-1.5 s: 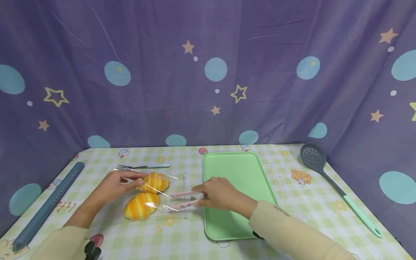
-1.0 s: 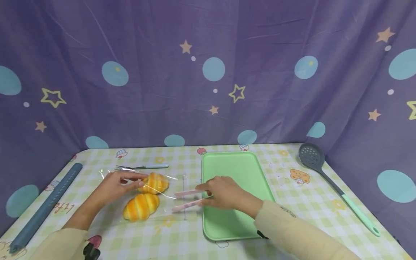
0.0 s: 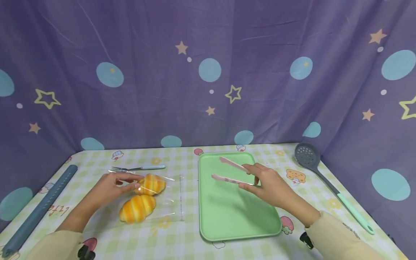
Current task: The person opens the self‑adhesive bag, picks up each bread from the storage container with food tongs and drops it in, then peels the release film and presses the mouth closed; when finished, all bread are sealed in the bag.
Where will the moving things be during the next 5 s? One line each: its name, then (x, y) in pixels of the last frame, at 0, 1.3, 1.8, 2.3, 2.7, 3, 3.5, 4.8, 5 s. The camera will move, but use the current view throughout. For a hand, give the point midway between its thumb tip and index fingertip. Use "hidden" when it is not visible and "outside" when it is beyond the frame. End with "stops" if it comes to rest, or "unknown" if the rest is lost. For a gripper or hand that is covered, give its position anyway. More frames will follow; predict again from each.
pink-tipped food tongs: (243, 177) (287, 182) (288, 188) stops
right hand: (236, 176) (278, 181) (280, 189) (280, 186) (278, 179) (261, 176) (222, 184) (167, 213) (164, 218)

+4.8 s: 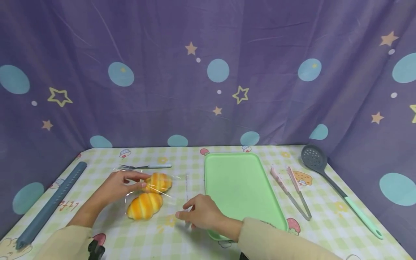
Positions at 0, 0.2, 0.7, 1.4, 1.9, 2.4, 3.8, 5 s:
clear plastic bag with two bread rolls: (152, 195) (153, 195) (152, 195) (152, 196) (155, 196) (158, 196) (160, 196) (166, 187)
left hand: (143, 180) (144, 181) (144, 181) (155, 173) (173, 164) (178, 170) (171, 175) (164, 155)
right hand: (174, 211) (172, 216) (169, 218) (171, 222) (170, 223) (170, 223) (176, 216) (192, 192)

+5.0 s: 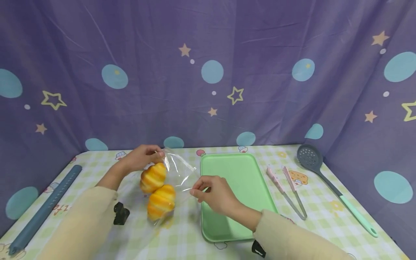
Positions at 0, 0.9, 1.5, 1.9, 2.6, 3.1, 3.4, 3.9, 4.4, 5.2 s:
clear plastic bag with two bread rolls: (161, 189) (167, 178) (171, 169) (172, 175) (175, 181) (175, 182) (176, 181) (170, 173) (165, 180) (171, 182)
left hand: (159, 157) (149, 145) (144, 139) (143, 148) (141, 152) (150, 167) (150, 164) (134, 154) (125, 154) (138, 161)
right hand: (186, 193) (196, 163) (194, 148) (192, 152) (192, 157) (193, 156) (195, 157) (200, 142) (199, 149) (198, 153)

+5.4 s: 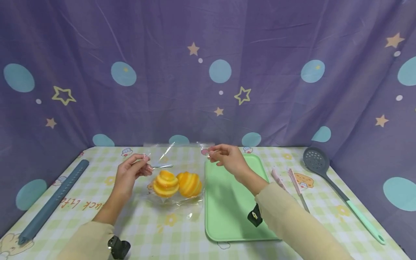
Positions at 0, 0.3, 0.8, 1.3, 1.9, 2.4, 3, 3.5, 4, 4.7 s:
left hand: (144, 159) (144, 157) (146, 154) (148, 153) (150, 152) (150, 152) (153, 151) (154, 153) (154, 153) (158, 156)
right hand: (205, 152) (205, 152) (208, 153) (209, 154) (210, 142) (161, 151) (150, 148) (151, 149) (153, 148) (157, 149)

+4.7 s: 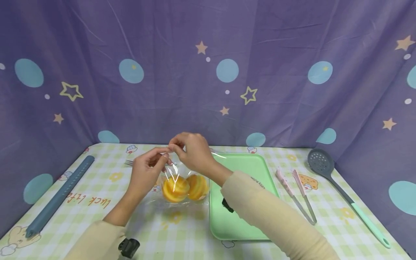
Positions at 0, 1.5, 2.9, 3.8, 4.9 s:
clear plastic bag with two bread rolls: (185, 183) (185, 184) (184, 183) (183, 181) (178, 177)
thin translucent release film strip: hidden hidden hidden (185, 140) (207, 134)
left hand: (165, 154) (167, 153) (168, 155) (157, 148) (147, 145)
right hand: (164, 147) (164, 150) (169, 147) (187, 134) (216, 128)

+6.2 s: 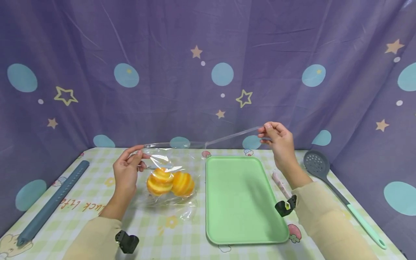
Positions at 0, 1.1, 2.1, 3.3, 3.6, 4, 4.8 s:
thin translucent release film strip: (234, 135) (248, 133) (268, 152) (189, 206) (196, 219) (197, 226) (194, 231)
left hand: (137, 148) (148, 147) (139, 149) stops
right hand: (259, 125) (280, 116) (265, 127) (179, 181) (182, 197) (192, 220) (195, 232)

